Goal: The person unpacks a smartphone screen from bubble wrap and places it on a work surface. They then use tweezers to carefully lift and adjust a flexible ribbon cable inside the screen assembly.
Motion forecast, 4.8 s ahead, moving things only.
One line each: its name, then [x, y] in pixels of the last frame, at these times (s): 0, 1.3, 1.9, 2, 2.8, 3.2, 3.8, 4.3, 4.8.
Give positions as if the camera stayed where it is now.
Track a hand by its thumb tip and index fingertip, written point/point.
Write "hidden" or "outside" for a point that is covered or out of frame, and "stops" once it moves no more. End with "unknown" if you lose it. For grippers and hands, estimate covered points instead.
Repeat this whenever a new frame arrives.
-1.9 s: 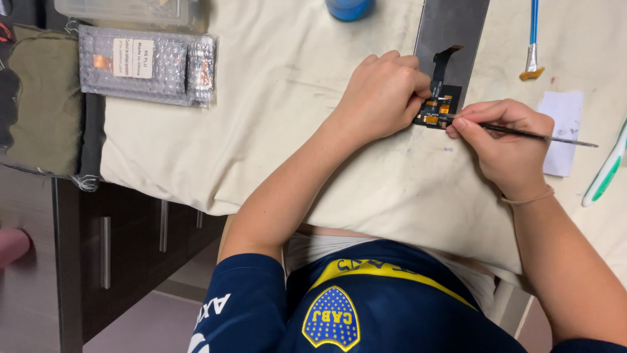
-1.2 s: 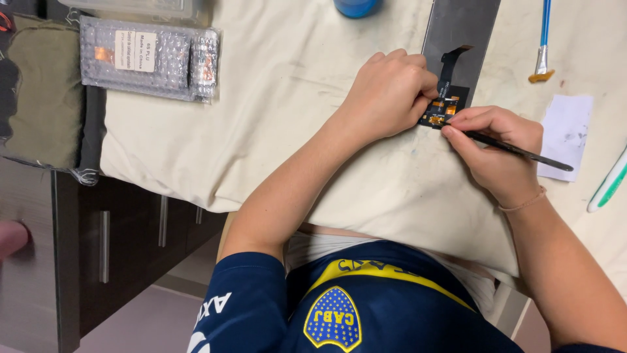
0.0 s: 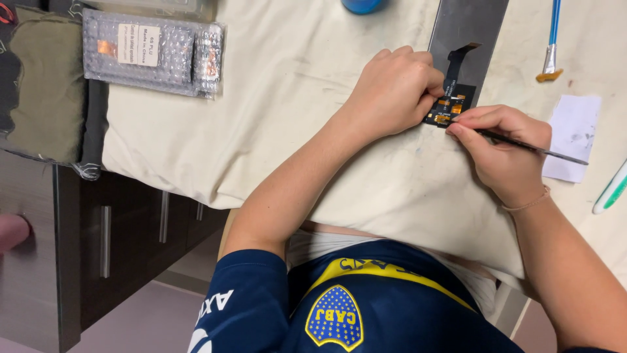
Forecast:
black straight tweezers: [517, 143] [521, 137] [513, 144] [514, 144] [516, 146] [505, 173] [457, 147] [437, 144] [444, 134]
right hand: [452, 121]/[463, 128] [454, 117]/[464, 125] [451, 121]/[463, 127] [452, 120]/[461, 129] [455, 119]/[460, 128] [481, 134]/[461, 134] [435, 119]/[440, 122] [451, 111]/[445, 132] [459, 117]/[453, 126]

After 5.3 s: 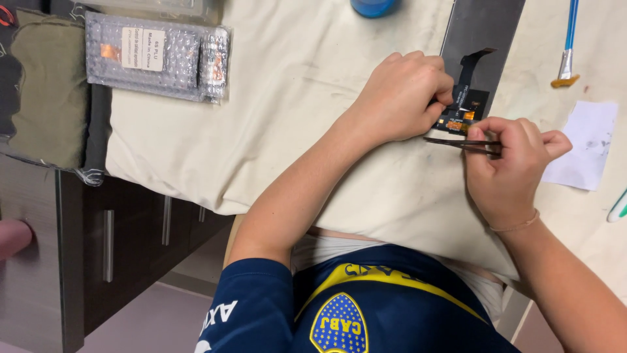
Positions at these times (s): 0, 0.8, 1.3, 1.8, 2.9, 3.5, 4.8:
black straight tweezers: [475, 145] [502, 122] [520, 109] [584, 140] [519, 179] [516, 175] [512, 177]
left hand: [433, 98]/[435, 110] [447, 104]/[460, 112] [448, 111]/[479, 119] [461, 122]/[475, 118] [483, 114]/[513, 17] [482, 114]/[504, 23] [477, 117]/[517, 11]
right hand: [483, 127]/[479, 137] [495, 121]/[498, 125] [490, 122]/[512, 123] [600, 127]/[560, 140] [483, 150]/[501, 156] [484, 143]/[494, 149] [486, 144]/[493, 156]

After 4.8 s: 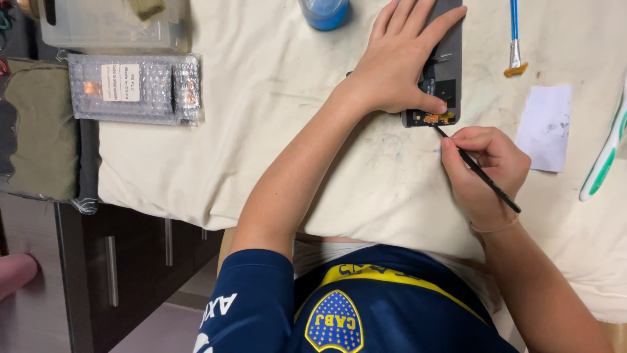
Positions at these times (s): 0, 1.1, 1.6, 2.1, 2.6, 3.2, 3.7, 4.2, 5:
black straight tweezers: [476, 169] [478, 169] [477, 172] [476, 171] [477, 171] [479, 174] [472, 171] [446, 176] [476, 176]
right hand: [449, 139]/[456, 150] [447, 138]/[459, 146] [449, 138]/[464, 148] [449, 137]/[461, 147] [451, 138]/[461, 149] [454, 142]/[464, 155] [451, 138]/[459, 149] [431, 141]/[440, 155] [455, 143]/[463, 153]

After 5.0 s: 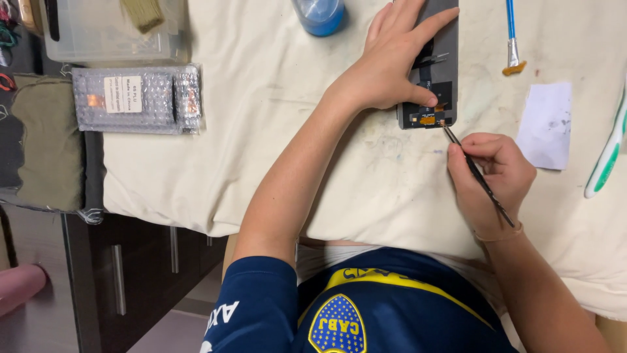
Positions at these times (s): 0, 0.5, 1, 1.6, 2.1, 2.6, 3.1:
smartphone screen with ribbon cable: [435, 46] [422, 58] [416, 68] [426, 68] [442, 40] [453, 30] [456, 32]
black straight tweezers: [478, 176] [572, 66] [546, 72] stops
blue double-ended brush: [510, 17] [510, 17] outside outside outside outside [414, 5]
flat metal pry tool: hidden [395, 66] [301, 81] stops
left hand: [437, 105]/[456, 10] [392, 69]/[391, 63] [403, 121]/[400, 51] [437, 135]/[409, 60] [396, 98]/[396, 37] [409, 95]/[376, 42] [407, 96]/[373, 22]
right hand: [456, 142]/[464, 153] [549, 71]/[573, 74] outside outside outside [413, 20]/[412, 35] [397, 34]/[398, 55]

